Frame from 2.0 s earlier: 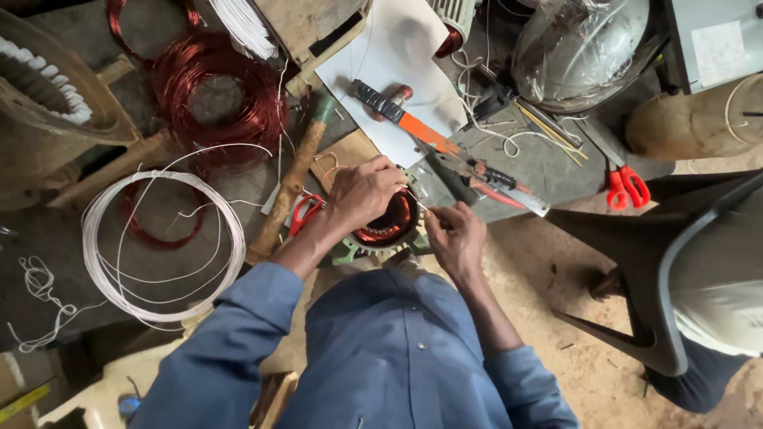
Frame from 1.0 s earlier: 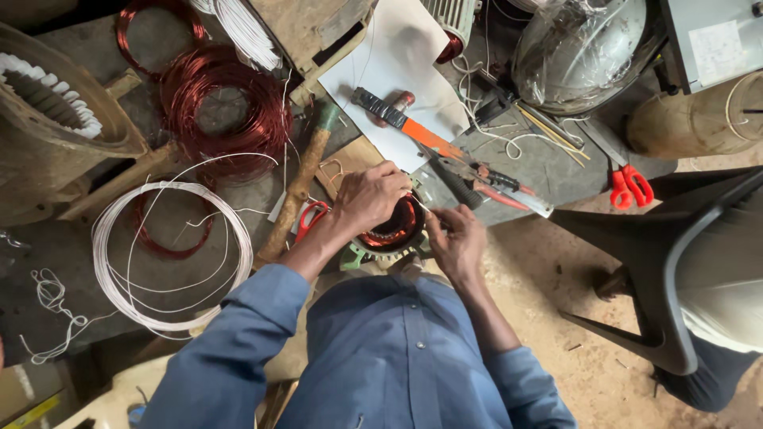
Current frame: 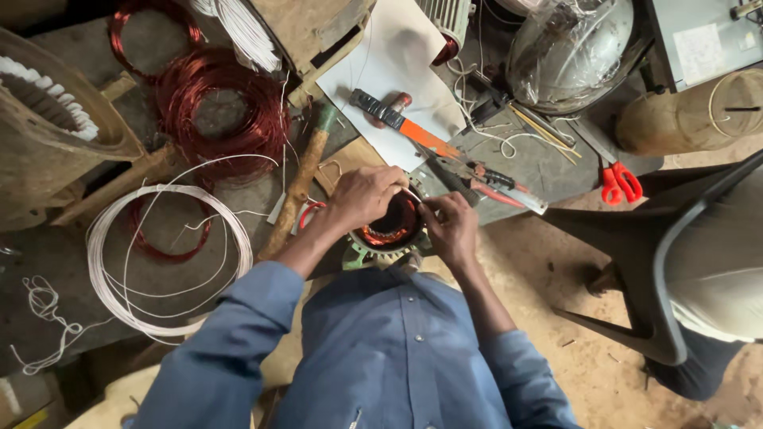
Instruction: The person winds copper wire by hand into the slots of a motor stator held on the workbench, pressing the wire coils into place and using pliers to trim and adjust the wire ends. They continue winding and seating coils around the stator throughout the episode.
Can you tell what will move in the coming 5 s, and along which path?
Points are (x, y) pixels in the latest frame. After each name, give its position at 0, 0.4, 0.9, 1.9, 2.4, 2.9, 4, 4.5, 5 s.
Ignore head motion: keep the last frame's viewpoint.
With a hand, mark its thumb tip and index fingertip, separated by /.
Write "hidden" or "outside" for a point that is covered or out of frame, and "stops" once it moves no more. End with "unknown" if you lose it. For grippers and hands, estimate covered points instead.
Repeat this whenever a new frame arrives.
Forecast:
red-handled pliers: (479, 178) (479, 178) (479, 178) (479, 178) (479, 178) (479, 178) (470, 168) (472, 198) (436, 181)
left hand: (398, 185)/(401, 183) (313, 184)/(314, 173) (363, 198)/(363, 182) (388, 187)/(383, 168) (386, 179)/(375, 172) (381, 176)/(378, 178) (390, 183)/(382, 174) (395, 168)/(391, 167) (396, 170)/(392, 169)
right hand: (422, 207)/(425, 201) (467, 226)/(473, 216) (390, 207)/(390, 181) (401, 191)/(414, 172) (385, 177)/(384, 170) (433, 164)/(435, 171) (494, 177)/(499, 154) (484, 222)/(474, 205) (449, 207)/(441, 195)

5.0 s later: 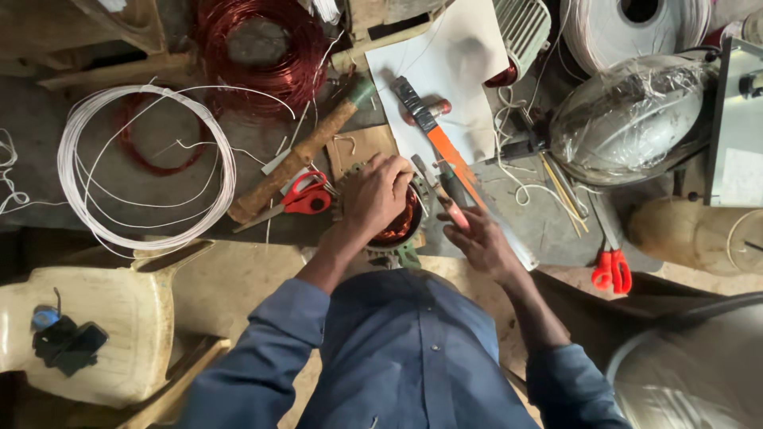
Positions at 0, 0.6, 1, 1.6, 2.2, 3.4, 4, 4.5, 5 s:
red-handled pliers: (444, 200) (465, 175) (485, 178) (498, 196) stops
left hand: (409, 173)/(406, 171) (404, 170)/(401, 168) (403, 171)/(400, 168) (372, 202)/(360, 183) (367, 135)/(373, 126) (417, 255)/(418, 249) (417, 257)/(416, 253) (414, 247)/(418, 249) (413, 250)/(418, 247)
right hand: (446, 230)/(442, 216) (471, 205)/(478, 196) (470, 195)/(477, 177) (446, 162)/(432, 159) (422, 272)/(437, 235) (425, 270)/(424, 274) (433, 290)/(431, 285) (432, 269)/(425, 264) (425, 269)/(424, 263)

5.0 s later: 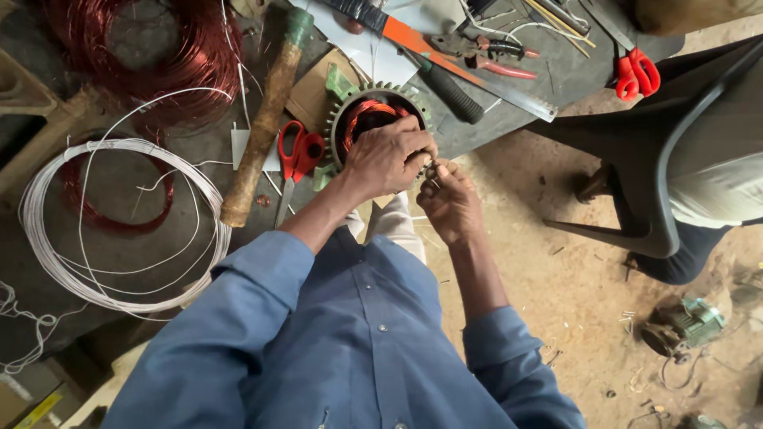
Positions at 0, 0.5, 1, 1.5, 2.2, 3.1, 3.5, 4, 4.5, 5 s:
right hand: (444, 171)/(439, 166) (447, 171)/(440, 166) (441, 172)/(437, 165) (437, 167)/(438, 161) (442, 157)/(449, 155) (464, 151)/(463, 157) (440, 156)/(443, 151) (454, 160)/(445, 167) (456, 154)/(448, 166) (466, 143)/(465, 146)

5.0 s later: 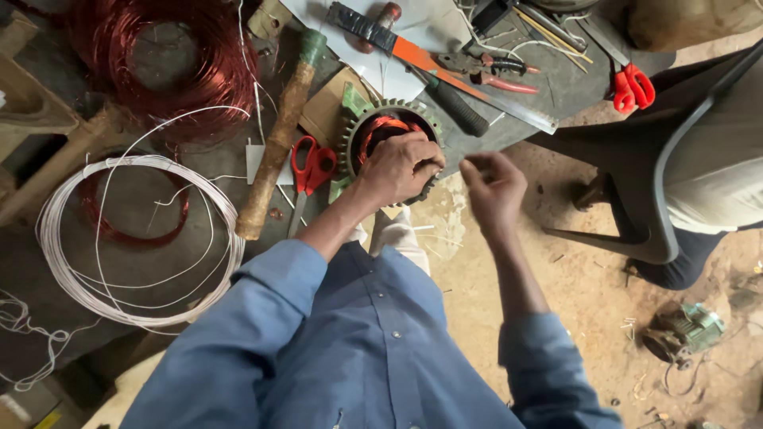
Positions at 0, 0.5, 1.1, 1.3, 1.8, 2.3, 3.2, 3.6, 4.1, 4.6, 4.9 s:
motor stator with copper windings: (391, 149) (390, 149) (388, 148) (388, 148) (390, 150) (388, 150) (387, 147) (370, 150) (361, 149) stops
left hand: (437, 168)/(438, 161) (435, 168)/(436, 161) (434, 165)/(434, 160) (433, 167)/(434, 160) (428, 164)/(436, 160) (429, 165)/(432, 156) (427, 163)/(431, 157) (409, 164)/(414, 153) (397, 165)/(399, 152) stops
right hand: (471, 157)/(470, 159) (445, 169)/(446, 166) (446, 172)/(446, 163) (447, 172)/(447, 164) (465, 167)/(465, 158) (443, 169)/(446, 166) (465, 167)/(450, 175) (415, 175)/(416, 164) (419, 162)/(403, 186) (412, 166)/(414, 163) (417, 182)/(421, 168)

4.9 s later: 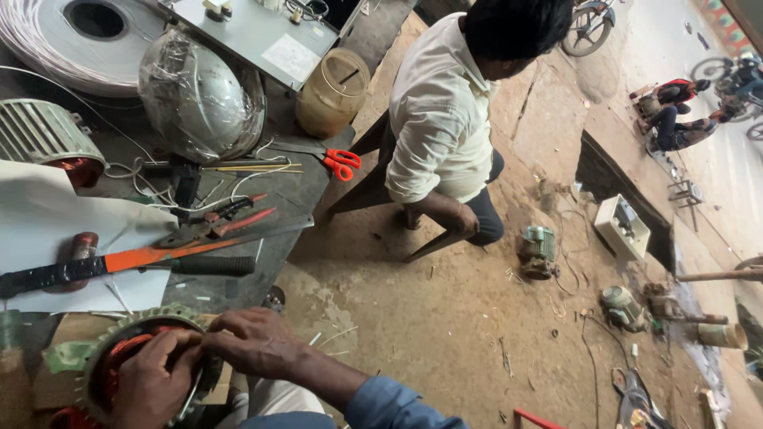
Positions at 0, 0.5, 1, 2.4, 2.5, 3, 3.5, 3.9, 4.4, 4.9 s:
motor stator with copper windings: (145, 363) (146, 365) (144, 357) (149, 379) (146, 378) (145, 372) (149, 367) (162, 367) (171, 357) (173, 355)
large orange-red scissors: (327, 157) (327, 157) (327, 157) (334, 166) (335, 168) (326, 180) (314, 180) (332, 186) (418, 214) (276, 358)
left hand: (198, 348)/(194, 334) (202, 346)/(197, 338) (192, 345)/(187, 334) (200, 354)/(197, 346) (200, 360)/(195, 351) (198, 361)/(187, 342) (194, 356)/(199, 345) (206, 349)/(207, 342) (213, 342)/(211, 336) (208, 342)/(210, 336)
right hand: (216, 356)/(209, 344) (236, 338)/(243, 336) (199, 345)/(199, 330) (291, 161)/(290, 137) (292, 170)/(291, 151) (301, 145)/(293, 140) (302, 134)/(301, 148) (313, 132)/(308, 136) (360, 190)/(368, 190) (225, 344)/(247, 341)

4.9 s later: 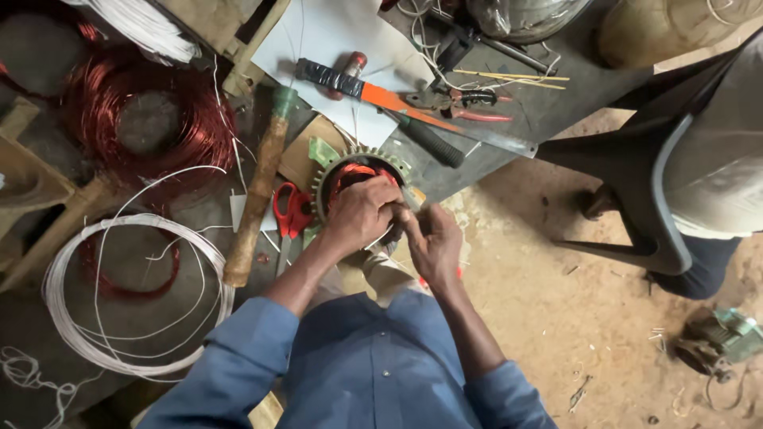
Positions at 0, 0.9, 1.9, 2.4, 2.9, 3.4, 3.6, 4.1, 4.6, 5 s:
large orange-red scissors: (436, 256) (424, 265) (424, 281) (461, 196) (494, 179) (496, 101) stops
small red scissors: (290, 218) (290, 218) (290, 218) (290, 218) (290, 218) (290, 218) (294, 222) (355, 321) (440, 295) (414, 282)
left hand: (396, 205)/(400, 201) (401, 201)/(402, 196) (405, 205)/(406, 199) (403, 202)/(407, 194) (411, 202)/(412, 196) (292, 238)/(281, 238) (301, 260)/(281, 258) (277, 396)/(283, 370) (406, 210)/(410, 200) (399, 213)/(401, 208)
right hand: (402, 214)/(417, 223) (416, 233)/(422, 197) (435, 224)/(436, 205) (411, 232)/(427, 190) (462, 192)/(472, 179) (482, 146)/(481, 124) (460, 248)/(455, 231) (332, 373)/(293, 349) (436, 265)/(438, 237) (413, 241)/(416, 210)

